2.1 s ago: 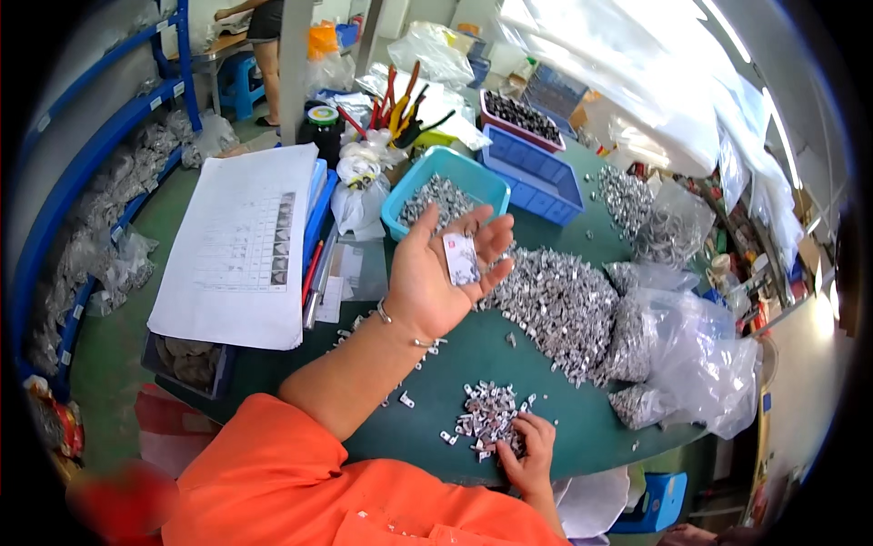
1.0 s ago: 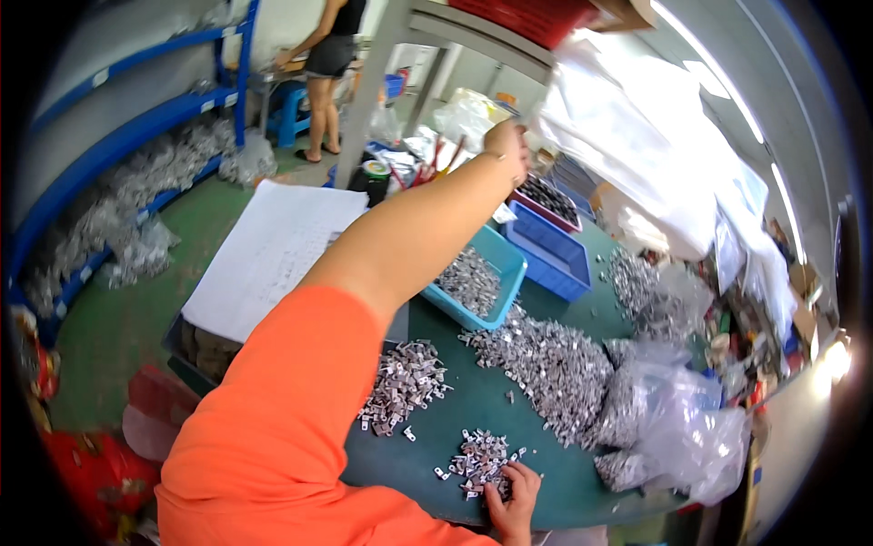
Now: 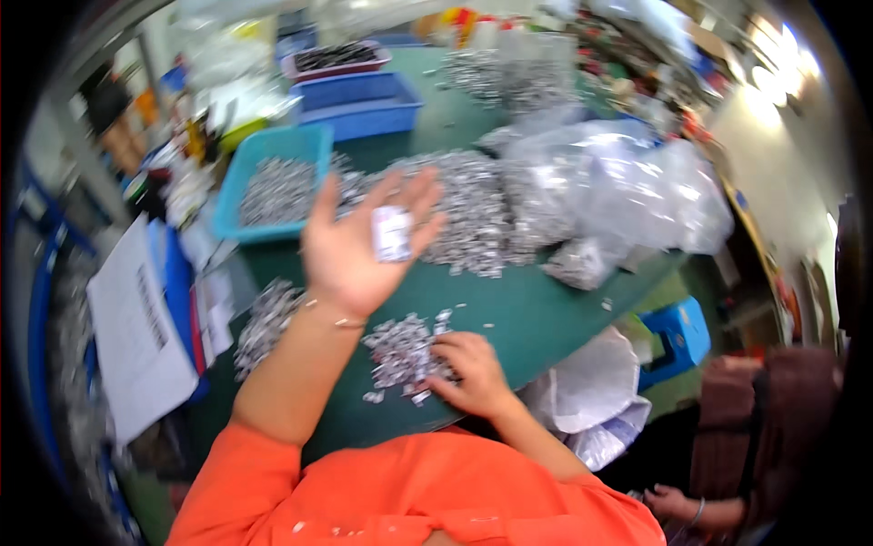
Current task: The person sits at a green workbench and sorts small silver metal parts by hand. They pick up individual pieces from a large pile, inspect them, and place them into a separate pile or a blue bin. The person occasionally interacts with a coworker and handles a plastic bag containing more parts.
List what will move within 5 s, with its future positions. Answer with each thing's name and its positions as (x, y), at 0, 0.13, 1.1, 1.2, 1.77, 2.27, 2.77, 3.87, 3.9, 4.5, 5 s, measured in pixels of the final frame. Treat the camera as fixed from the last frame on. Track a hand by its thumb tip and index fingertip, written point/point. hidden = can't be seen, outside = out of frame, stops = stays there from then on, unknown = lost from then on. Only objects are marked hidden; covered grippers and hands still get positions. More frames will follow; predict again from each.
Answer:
small clear bag with white label: (391, 233) (396, 234) (367, 264) (360, 264) (347, 247) (367, 241) (388, 227) (387, 253) (390, 256) (341, 255) (169, 287)
left hand: (334, 175)/(409, 171) (332, 173)/(409, 167) (359, 225)/(377, 212) (356, 225)/(372, 211) (333, 214)/(348, 207) (326, 213)/(369, 203) (341, 209)/(364, 191) (379, 228)/(380, 227) (382, 231)/(383, 231) (331, 230)/(334, 223) (162, 269)/(166, 265)
right hand: (435, 377)/(438, 350) (438, 376)/(442, 349) (436, 378)/(438, 350) (435, 378)/(437, 350) (435, 379)/(437, 351) (440, 295)/(442, 277) (401, 232)/(395, 224) (393, 233)/(390, 212) (392, 228)/(388, 207) (328, 216)/(333, 212) (155, 269)/(158, 255)

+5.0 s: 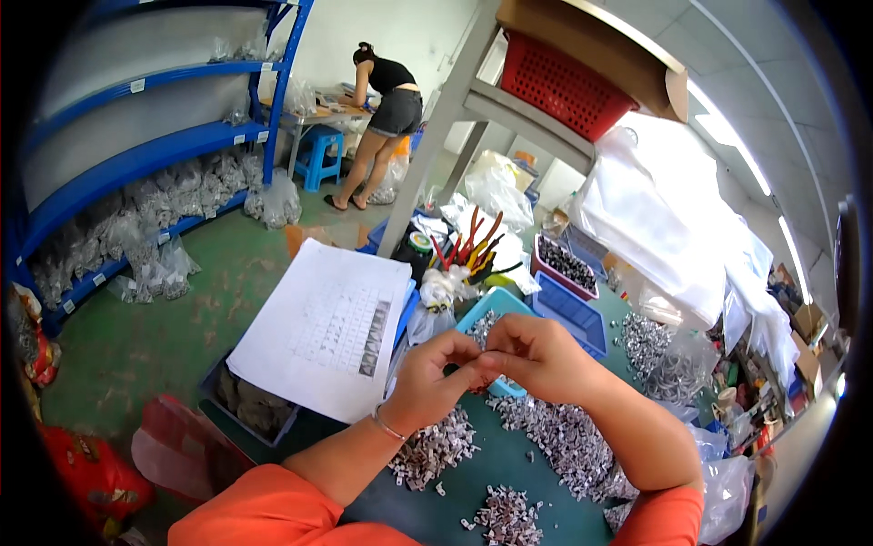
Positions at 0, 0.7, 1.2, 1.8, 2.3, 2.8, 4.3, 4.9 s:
small clear bag with white label: (480, 378) (468, 306) (455, 308) (448, 300) (459, 254) (519, 80) (498, 79) (497, 85)
left hand: (487, 365)/(482, 361) (446, 308)/(453, 310) (438, 313)/(439, 314) (422, 308)/(425, 308) (406, 292)/(413, 293) (387, 285)/(398, 286) (388, 286)/(398, 287) unknown
right hand: (488, 362)/(494, 356) (482, 279)/(480, 272) (467, 292)/(466, 287) (453, 279)/(454, 285) (480, 232)/(478, 237) (530, 74)/(531, 68) (503, 76)/(504, 70) (500, 91)/(496, 80)

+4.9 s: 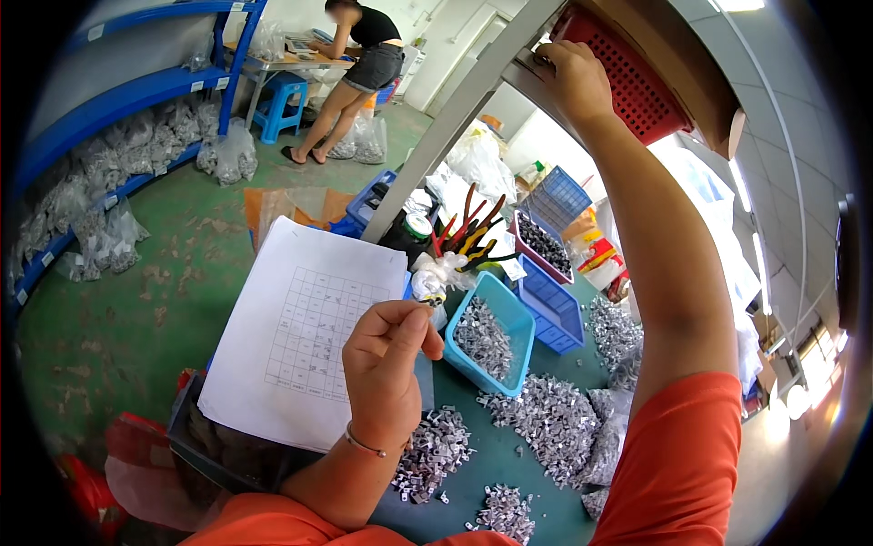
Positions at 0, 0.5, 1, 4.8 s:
right hand: (543, 67)/(540, 54) (547, 66)/(548, 54) (560, 65)/(560, 57) (541, 453)/(545, 449)

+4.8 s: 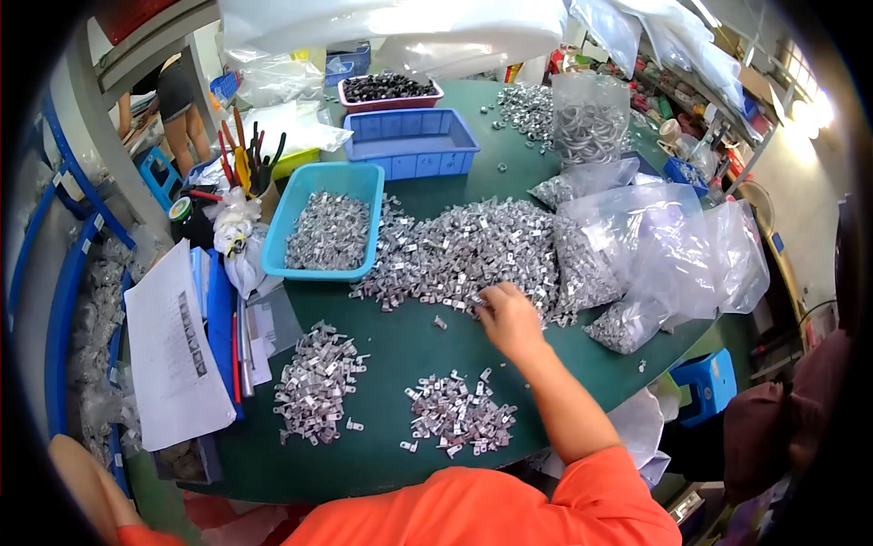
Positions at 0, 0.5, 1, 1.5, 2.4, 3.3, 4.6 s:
small silver metal bracket: hidden (482, 291) (458, 297) (447, 302) hidden hidden hidden
right hand: (482, 308)/(486, 300) (485, 294)/(487, 293) (471, 292)/(464, 295) (450, 298)/(448, 299) (463, 258)/(464, 256) (428, 311)/(422, 303) (367, 428)/(374, 419)

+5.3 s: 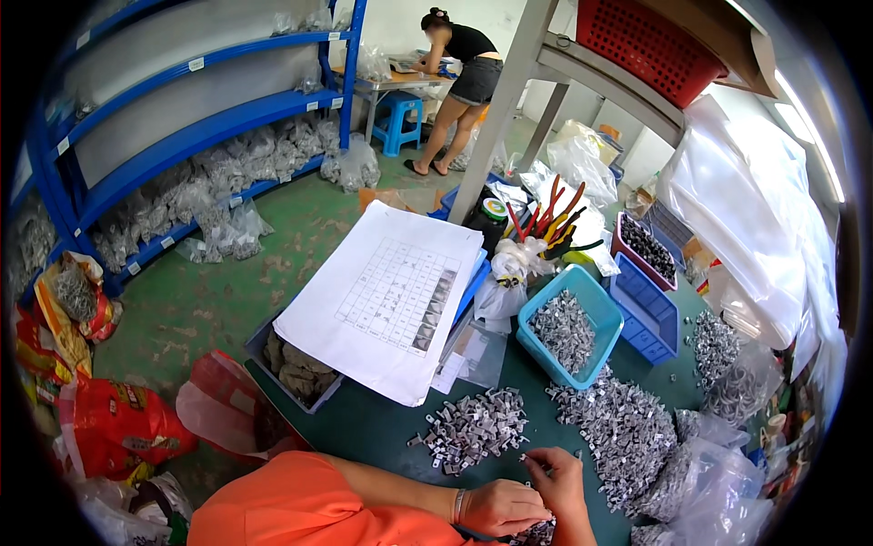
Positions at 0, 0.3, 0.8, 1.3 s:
small silver metal bracket: (524, 457) (531, 456) (553, 449) (543, 460)
left hand: (531, 521)/(548, 514) (531, 523)/(550, 515) (529, 474)/(533, 451) (531, 468)/(535, 455)
right hand: (527, 462)/(531, 456) (536, 461)/(540, 455) (553, 456)/(564, 447) (545, 467)/(551, 457)

